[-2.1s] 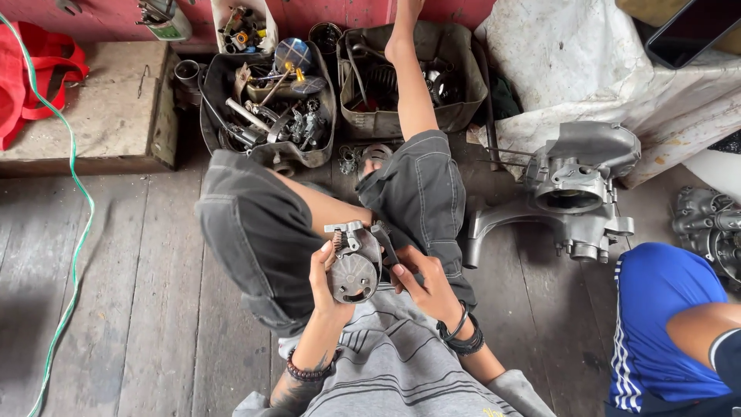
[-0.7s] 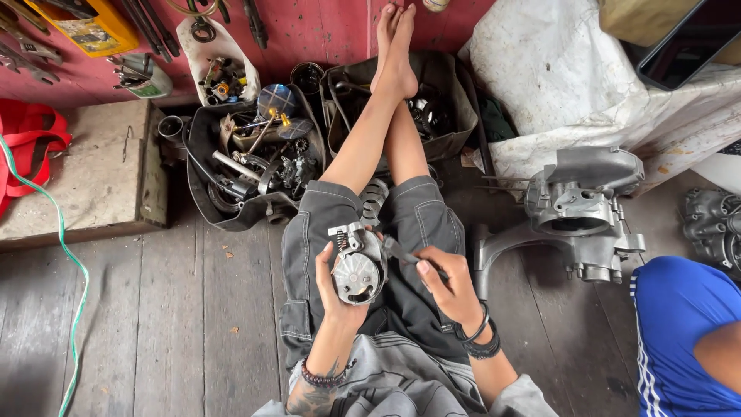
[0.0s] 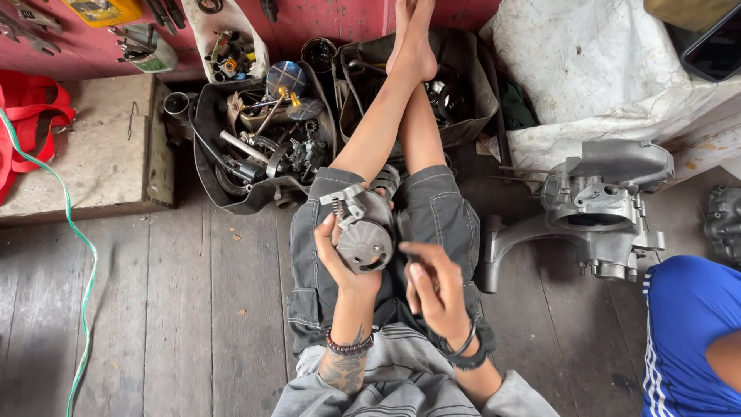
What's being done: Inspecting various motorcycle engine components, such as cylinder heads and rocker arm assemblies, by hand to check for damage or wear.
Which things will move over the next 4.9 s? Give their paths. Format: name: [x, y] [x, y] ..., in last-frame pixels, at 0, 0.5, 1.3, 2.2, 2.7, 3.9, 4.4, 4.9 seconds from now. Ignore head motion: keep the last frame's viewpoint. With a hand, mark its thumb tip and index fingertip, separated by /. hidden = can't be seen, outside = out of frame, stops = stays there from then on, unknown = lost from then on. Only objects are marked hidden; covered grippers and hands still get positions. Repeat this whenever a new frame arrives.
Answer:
round metal engine assembly with spring: [361, 231] [348, 244] [365, 258] [367, 271] [369, 268] [367, 266] [364, 273] [358, 258]
small dark hand brush: [410, 246] [400, 273] [406, 268] [411, 272] [414, 291] [400, 304] [402, 304] [391, 291]
left hand: [328, 218]/[362, 185] [314, 233]/[348, 200] [332, 245]/[364, 207] [344, 270]/[368, 231] [347, 269]/[367, 229] [350, 268]/[365, 225] [338, 275]/[355, 232] [336, 254]/[352, 224]
right hand: [418, 268]/[403, 249] [408, 285]/[399, 261] [419, 283]/[410, 255] [417, 290]/[416, 262] [421, 302]/[414, 280] [403, 325]/[396, 300] [408, 315]/[399, 293] [398, 305]/[391, 279]

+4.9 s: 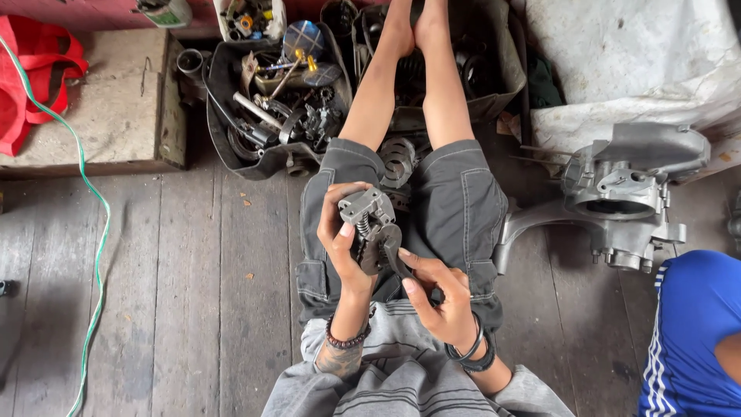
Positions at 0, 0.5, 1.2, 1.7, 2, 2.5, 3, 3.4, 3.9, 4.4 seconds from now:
round metal engine assembly with spring: [372, 228] [371, 231] [369, 237] [373, 237] [377, 238] [371, 241] [374, 245] [366, 283] [310, 340] [331, 380]
small dark hand brush: [402, 265] [406, 272] [410, 261] [407, 262] [415, 259] [396, 286] [415, 267] [420, 290] [362, 361] [383, 380]
left hand: [350, 223]/[367, 193] [349, 230]/[368, 197] [347, 236]/[370, 203] [350, 236]/[371, 201] [359, 235]/[379, 203] [348, 236]/[370, 204] [354, 243]/[374, 208] [340, 287]/[368, 231] [278, 360]/[298, 288] [303, 410]/[322, 322]
right hand: [407, 279]/[402, 253] [407, 287]/[404, 268] [416, 273]/[414, 249] [414, 274]/[412, 250] [419, 271]/[419, 247] [395, 298]/[393, 275] [419, 278]/[420, 253] [426, 297]/[424, 273] [369, 371]/[355, 349] [386, 391]/[380, 366]

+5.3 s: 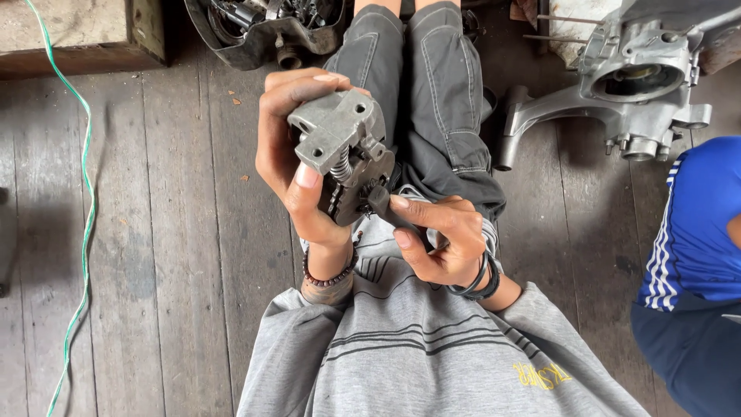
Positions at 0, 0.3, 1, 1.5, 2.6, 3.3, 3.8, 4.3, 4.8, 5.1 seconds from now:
round metal engine assembly with spring: [344, 154] [333, 196] [312, 142] [311, 96] outside outside outside outside outside outside
small dark hand brush: [396, 215] [370, 256] [324, 201] [320, 140] [419, 15] [349, 17] [362, 23] outside [394, 11] [393, 10]
left hand: [309, 164]/[335, 90] [281, 203]/[340, 130] [269, 125]/[312, 101] [272, 72]/[317, 54] outside outside outside outside outside outside
right hand: [400, 231]/[403, 204] [385, 268]/[370, 247] [345, 210]/[315, 192] [345, 151]/[314, 134] [414, 24]/[409, 10] [355, 23]/[344, 2] [363, 39]/[371, 17] outside [399, 15]/[395, 7] [393, 16]/[388, 2]

